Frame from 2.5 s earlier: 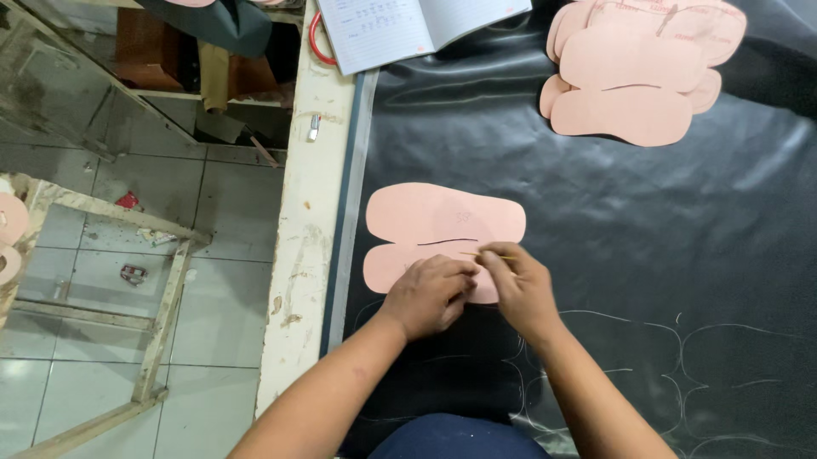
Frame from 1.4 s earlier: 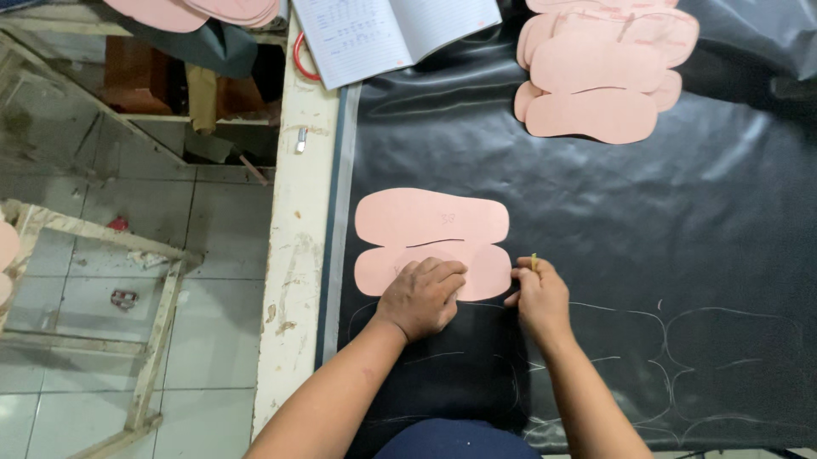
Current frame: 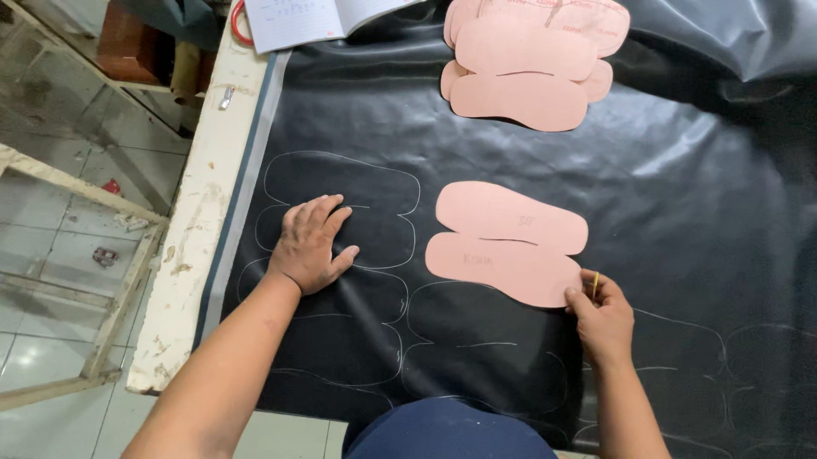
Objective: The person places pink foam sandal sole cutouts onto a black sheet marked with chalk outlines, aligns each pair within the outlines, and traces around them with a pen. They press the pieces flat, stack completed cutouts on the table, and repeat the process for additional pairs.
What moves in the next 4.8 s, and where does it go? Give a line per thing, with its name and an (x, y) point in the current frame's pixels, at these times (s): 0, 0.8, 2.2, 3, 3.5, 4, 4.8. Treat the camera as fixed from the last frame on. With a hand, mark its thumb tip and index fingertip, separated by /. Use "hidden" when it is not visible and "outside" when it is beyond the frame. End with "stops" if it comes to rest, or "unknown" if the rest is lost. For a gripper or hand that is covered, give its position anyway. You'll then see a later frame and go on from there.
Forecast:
pink double-sole template: (507, 242) (502, 226) (502, 224) (483, 216) (475, 200) (478, 198) (510, 197)
thin yellow pen: (595, 284) (590, 261) (579, 245) (416, 208) (404, 171) (496, 150) (583, 210)
left hand: (355, 250)/(345, 208) (432, 260)/(428, 236) (488, 292)/(487, 258) (476, 301)/(468, 256) (465, 283)/(461, 234) (471, 281)/(468, 232) (502, 276)/(504, 230)
right hand: (570, 288)/(580, 273) (565, 262)/(572, 257) (557, 249)/(571, 240) (418, 207)/(418, 207) (406, 171)/(408, 171) (496, 146)/(501, 146) (587, 211)/(585, 210)

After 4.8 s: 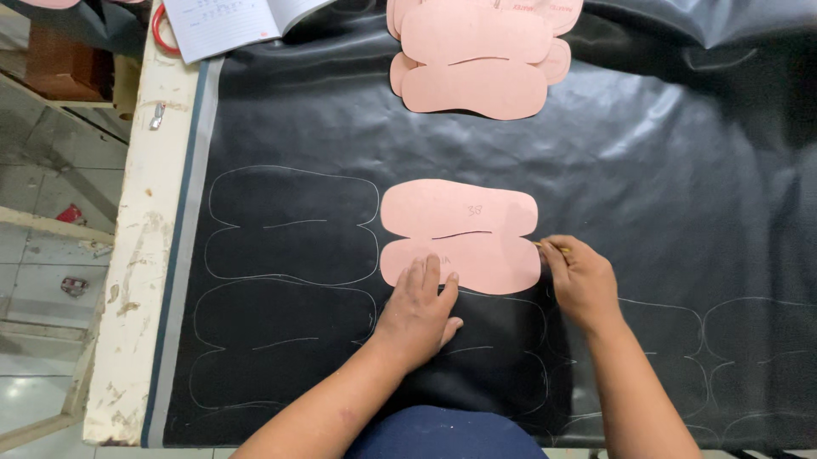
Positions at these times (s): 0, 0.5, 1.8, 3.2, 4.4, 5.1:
pink double-sole template: (460, 236) (458, 227) (449, 214) (690, 264) (792, 303) (776, 295)
thin yellow pen: (541, 244) (475, 281) (438, 219) (786, 302) outside outside
left hand: (458, 325)/(456, 275) (448, 232)/(436, 256) (419, 257)/(426, 250) (553, 313)/(543, 273) (737, 355)/(728, 320) (720, 346)/(715, 313)
right hand: (546, 245)/(544, 242) (475, 285)/(477, 277) (445, 220)/(442, 217) (758, 304)/(776, 294) outside outside

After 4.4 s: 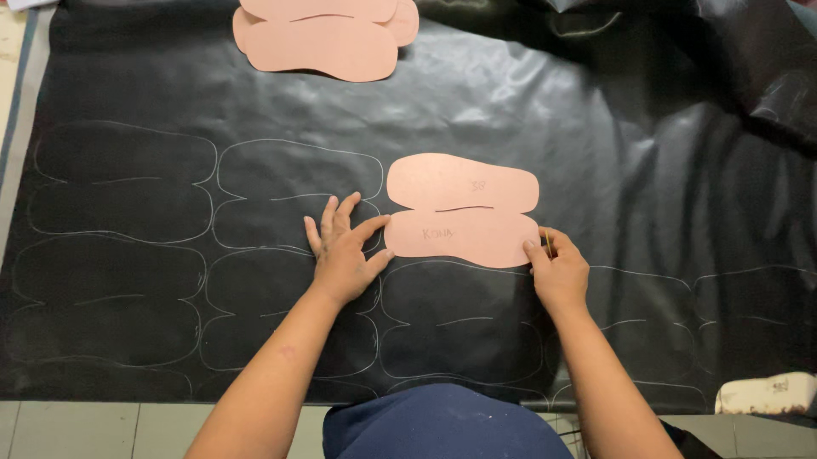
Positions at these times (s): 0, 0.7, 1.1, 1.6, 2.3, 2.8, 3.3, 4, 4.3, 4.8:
pink double-sole template: (462, 210) (456, 205) (458, 205) (459, 208) (440, 209) (432, 200) (421, 183) (434, 176) (448, 179) (457, 186)
thin yellow pen: (549, 242) (541, 234) (541, 235) (540, 232) (378, 254) (352, 205) (347, 162) (479, 128) (537, 155) (551, 209)
left hand: (393, 257)/(388, 223) (387, 251)/(384, 218) (391, 250)/(386, 218) (425, 260)/(434, 242) (449, 287)/(451, 268) (444, 291)/(431, 259) (433, 273)/(421, 222) (447, 270)/(439, 215) (461, 272)/(453, 219) (468, 265)/(460, 226)
right hand: (528, 244)/(540, 232) (520, 235)/(531, 227) (521, 236)/(533, 227) (520, 239)/(536, 232) (376, 253)/(380, 252) (351, 206)/(352, 203) (346, 165)/(350, 165) (480, 121)/(482, 123) (531, 153)/(533, 152) (542, 207)/(543, 203)

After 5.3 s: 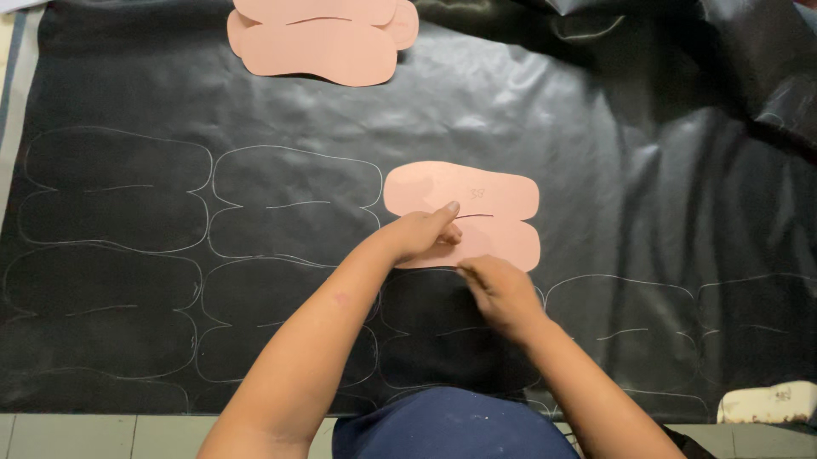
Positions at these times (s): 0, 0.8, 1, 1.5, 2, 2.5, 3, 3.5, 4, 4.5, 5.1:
pink double-sole template: (462, 218) (458, 204) (458, 202) (458, 201) (457, 203) (472, 234) (650, 289) outside (779, 296) (758, 284) (750, 282)
thin yellow pen: (462, 268) (469, 205) (448, 206) (457, 203) (520, 200) (555, 260) (744, 327) outside outside outside outside
left hand: (456, 204)/(458, 240) (444, 249)/(451, 237) (442, 248)/(450, 236) (443, 248)/(451, 233) (447, 249)/(454, 234) (466, 285)/(472, 269) (561, 339)/(558, 310) (661, 399)/(636, 365) (720, 353)/(715, 322) (695, 331)/(686, 312) (692, 329)/(684, 311)
right hand: (462, 275)/(462, 267) (472, 208)/(468, 205) (456, 202)/(451, 201) (451, 203)/(448, 201) (518, 199)/(516, 201) (534, 268)/(545, 266) (715, 337)/(738, 331) outside outside (816, 319)/(814, 300) (802, 317)/(804, 298)

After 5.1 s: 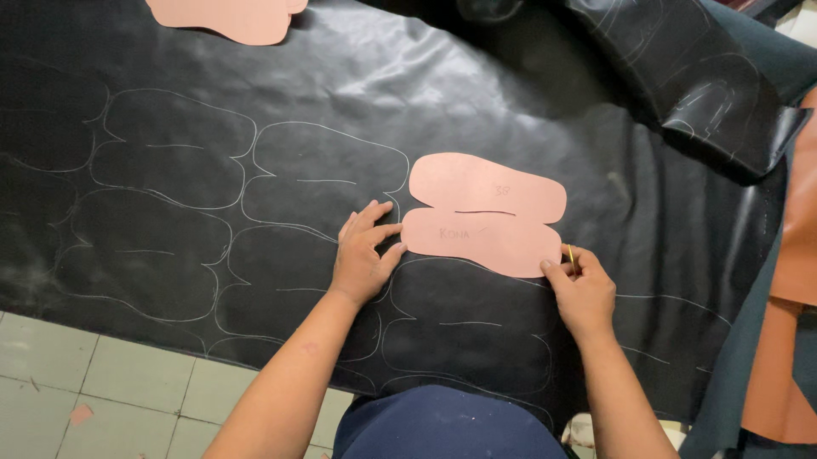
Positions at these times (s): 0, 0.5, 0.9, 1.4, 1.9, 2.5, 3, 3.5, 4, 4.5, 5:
pink double-sole template: (484, 214) (485, 214) (483, 215) (483, 214) (477, 213) (476, 211) (472, 208) (469, 198) (466, 193) (478, 195) (483, 193)
thin yellow pen: (571, 259) (570, 257) (569, 258) (564, 256) (543, 235) (449, 249) (388, 201) (392, 163) (473, 134) (561, 194) (563, 242)
left hand: (404, 247)/(400, 228) (406, 248)/(402, 231) (406, 249)/(401, 234) (405, 248)/(400, 232) (481, 297)/(480, 266) (488, 303)/(491, 286) (485, 297)/(497, 277) (481, 279)/(482, 257) (478, 270)/(479, 242) (489, 289)/(490, 251) (498, 263)/(487, 249)
right hand: (546, 264)/(562, 250) (547, 262)/(561, 248) (547, 263)/(561, 249) (544, 261)/(560, 249) (530, 234)/(536, 232) (448, 249)/(450, 248) (386, 204)/(392, 207) (390, 162)/(395, 167) (472, 129)/(477, 132) (557, 192)/(560, 192) (559, 243)/(561, 241)

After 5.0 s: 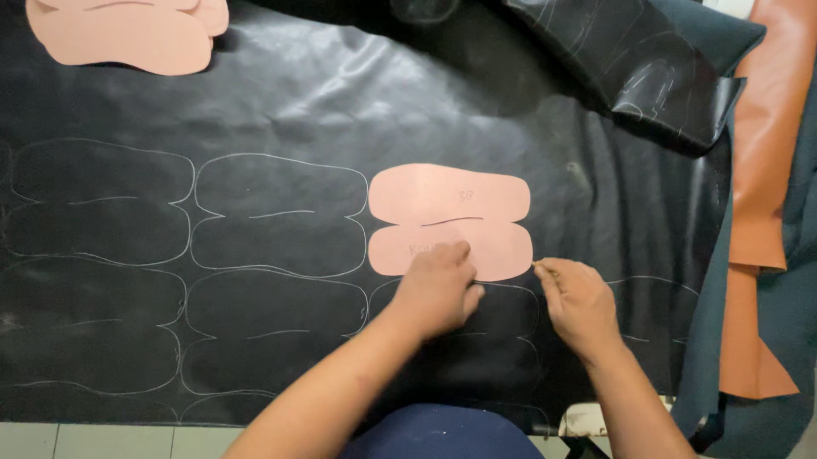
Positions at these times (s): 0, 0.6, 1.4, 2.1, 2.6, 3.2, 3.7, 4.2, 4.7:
pink double-sole template: (451, 222) (454, 220) (450, 215) (481, 242) (502, 251) (472, 243) (497, 250) outside (657, 262)
thin yellow pen: (541, 265) (419, 276) (440, 216) (655, 304) (669, 319) (686, 339) hidden hidden hidden
black leather sheet: (281, 208) (281, 208) (281, 208) (281, 208) (302, 219) (290, 218) (347, 237) stops
left hand: (478, 296)/(464, 280) (454, 216)/(465, 246) (445, 269)/(458, 257) (487, 301)/(493, 271) (517, 317)/(521, 270) (492, 319)/(496, 266) (522, 327)/(516, 259) (512, 304)/(499, 259) (598, 317)/(594, 268)
right hand: (538, 268)/(539, 264) (431, 283)/(426, 276) (448, 214)/(444, 213) (649, 310)/(662, 289) (692, 346)/(727, 322) (671, 337)/(676, 325) (561, 292)/(559, 292) outside (708, 314)/(740, 293)

